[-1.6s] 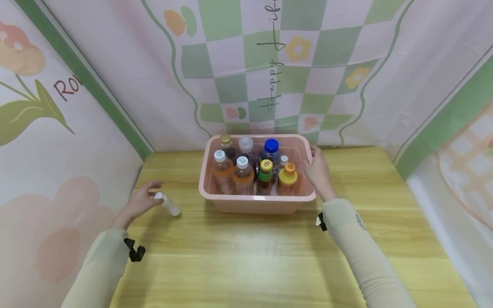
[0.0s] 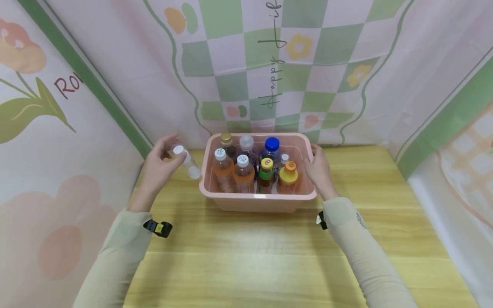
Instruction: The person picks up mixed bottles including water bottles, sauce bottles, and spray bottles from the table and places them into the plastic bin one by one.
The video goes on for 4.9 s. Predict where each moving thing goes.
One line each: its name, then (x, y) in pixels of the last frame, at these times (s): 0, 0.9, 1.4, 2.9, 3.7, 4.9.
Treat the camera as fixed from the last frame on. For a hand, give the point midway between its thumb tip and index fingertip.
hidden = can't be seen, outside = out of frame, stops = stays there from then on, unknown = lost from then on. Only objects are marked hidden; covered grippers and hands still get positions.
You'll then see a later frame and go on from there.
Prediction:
small white spray bottle: (187, 163) (218, 170) (227, 181) (226, 188) (228, 187) (230, 188)
left hand: (192, 144) (228, 153) (241, 171) (240, 184) stops

